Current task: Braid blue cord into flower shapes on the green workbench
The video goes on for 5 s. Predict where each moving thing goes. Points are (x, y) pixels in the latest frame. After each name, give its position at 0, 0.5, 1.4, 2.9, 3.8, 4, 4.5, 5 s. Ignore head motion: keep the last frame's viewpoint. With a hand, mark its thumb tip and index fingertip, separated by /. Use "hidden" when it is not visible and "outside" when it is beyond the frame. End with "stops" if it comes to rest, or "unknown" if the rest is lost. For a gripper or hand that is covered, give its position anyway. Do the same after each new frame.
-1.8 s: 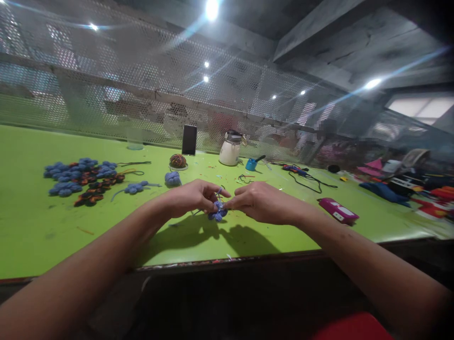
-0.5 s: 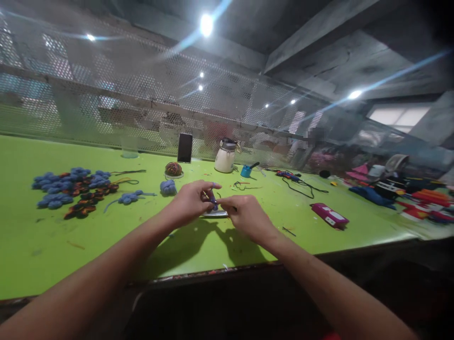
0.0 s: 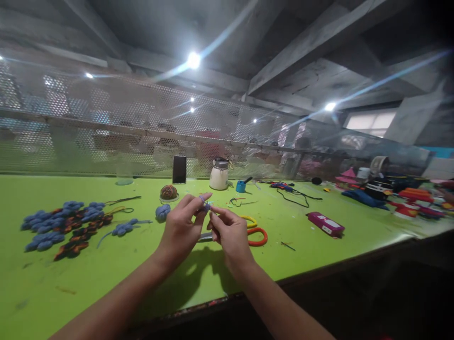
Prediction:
blue crocheted flower: (206, 208) (210, 216) (205, 218) (201, 215) (208, 229) (210, 230) (211, 235) (210, 236)
green-handled crochet hook: (218, 221) (218, 213) (221, 218) (218, 221) (232, 225) (234, 225) (236, 227) (237, 228)
left hand: (207, 209)/(211, 192) (213, 216)/(209, 191) (209, 215)/(213, 202) (210, 225)/(214, 205) (213, 237)/(223, 213) (214, 238)/(225, 214) (215, 244)/(228, 219) (212, 245)/(227, 221)
right hand: (210, 212)/(208, 205) (222, 219)/(212, 212) (216, 221)/(209, 221) (213, 223)/(212, 227) (225, 230)/(222, 232) (227, 231)/(224, 233) (228, 235)/(225, 236) (229, 236)/(227, 238)

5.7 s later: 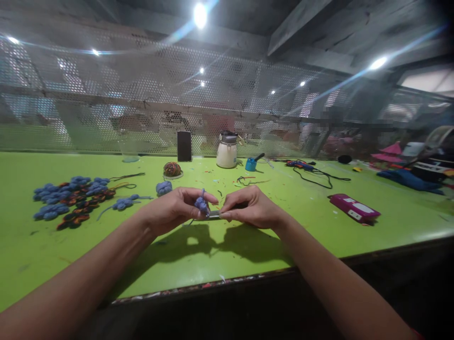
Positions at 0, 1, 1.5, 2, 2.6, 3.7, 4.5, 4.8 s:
blue crocheted flower: (201, 204) (202, 197) (200, 194) (196, 191) (193, 190) stops
green-handled crochet hook: (226, 212) (217, 204) (215, 206) (222, 195) (223, 194) hidden hidden hidden
left hand: (207, 217)/(214, 203) (212, 201)/(212, 183) (208, 199)/(203, 194) (202, 201)/(203, 191) (200, 197)/(203, 181) (199, 194)/(201, 178) (199, 202)/(204, 191) (196, 201)/(202, 190)
right hand: (225, 219)/(222, 217) (220, 205)/(216, 208) (220, 209)/(215, 211) (221, 198)/(221, 199) (208, 186)/(208, 189) (198, 198)/(204, 197) (212, 196)/(208, 201) (207, 198)/(205, 202)

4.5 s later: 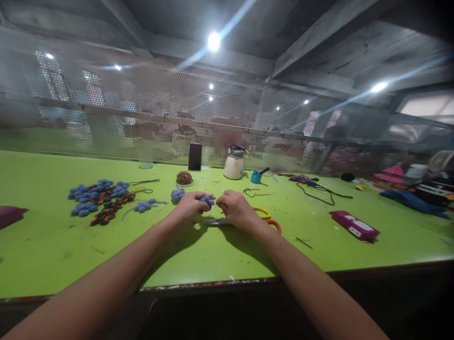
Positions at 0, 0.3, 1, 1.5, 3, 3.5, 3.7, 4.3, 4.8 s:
blue crocheted flower: (208, 200) (206, 200) (209, 203) (209, 200) (214, 201) (221, 205) (222, 206) (224, 209) (216, 223)
left hand: (211, 209)/(215, 200) (209, 208)/(214, 199) (209, 211)/(217, 202) (215, 206)/(218, 184) (212, 200)/(216, 195) (221, 211)/(224, 185) (223, 216)/(232, 194) (205, 189)/(206, 196) (191, 191)/(188, 185)
right hand: (222, 205)/(218, 209) (218, 206)/(216, 210) (212, 215)/(213, 216) (223, 195)/(220, 202) (219, 197)/(217, 187) (217, 197)/(216, 190) (220, 195)/(219, 188) (217, 196)/(218, 184) (206, 211)/(208, 195)

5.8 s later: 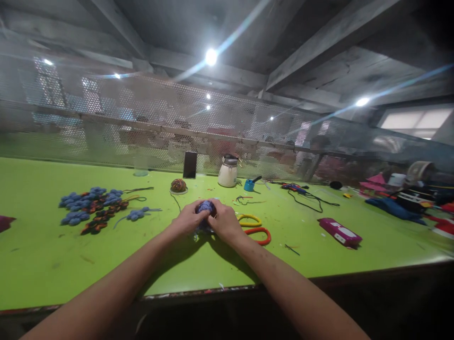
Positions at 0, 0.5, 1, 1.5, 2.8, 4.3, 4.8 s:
blue crocheted flower: (206, 227) (206, 219) (204, 210) (197, 210) (188, 206) (192, 212) (193, 214)
blue yarn ball: (205, 208) (212, 203) (214, 203) (210, 203) (240, 198) (223, 204) (223, 204)
left hand: (209, 211)/(212, 203) (204, 198)/(206, 200) (212, 214)/(210, 208) (198, 208)/(201, 201) (188, 207)/(192, 188) (195, 213)/(200, 197) (197, 214)/(201, 197)
right hand: (210, 215)/(206, 201) (206, 208)/(211, 200) (210, 206)/(218, 200) (212, 202)/(217, 200) (238, 189)/(240, 184) (226, 190)/(225, 189) (200, 214)/(200, 217)

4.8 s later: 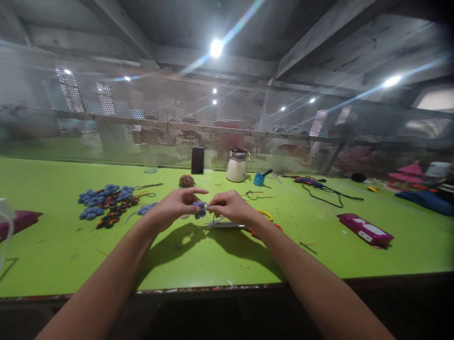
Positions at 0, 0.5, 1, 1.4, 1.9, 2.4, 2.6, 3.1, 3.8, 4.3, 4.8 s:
left hand: (204, 209)/(208, 193) (204, 211)/(208, 191) (206, 211)/(209, 195) (203, 217)/(211, 202) (204, 215)/(211, 199) (205, 212)/(209, 196) (206, 212)/(210, 196) (206, 213)/(210, 196) (205, 210)/(207, 198) (207, 209)/(209, 197) (206, 210)/(210, 195)
right hand: (207, 210)/(207, 213) (207, 208)/(210, 211) (210, 211)/(207, 212) (210, 214)/(207, 214) (214, 210)/(211, 209) (210, 214)/(209, 213) (208, 215)/(209, 214) (207, 214)/(209, 213) (212, 208)/(214, 207) (210, 206)/(210, 204) (208, 202)/(213, 205)

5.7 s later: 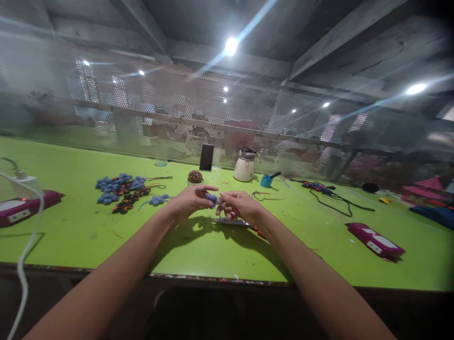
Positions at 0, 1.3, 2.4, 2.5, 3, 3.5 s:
right hand: (219, 193)/(219, 204) (234, 184)/(234, 188) (215, 204)/(216, 206) (214, 205)/(216, 207) (219, 200)/(221, 199) (217, 196)/(222, 199)

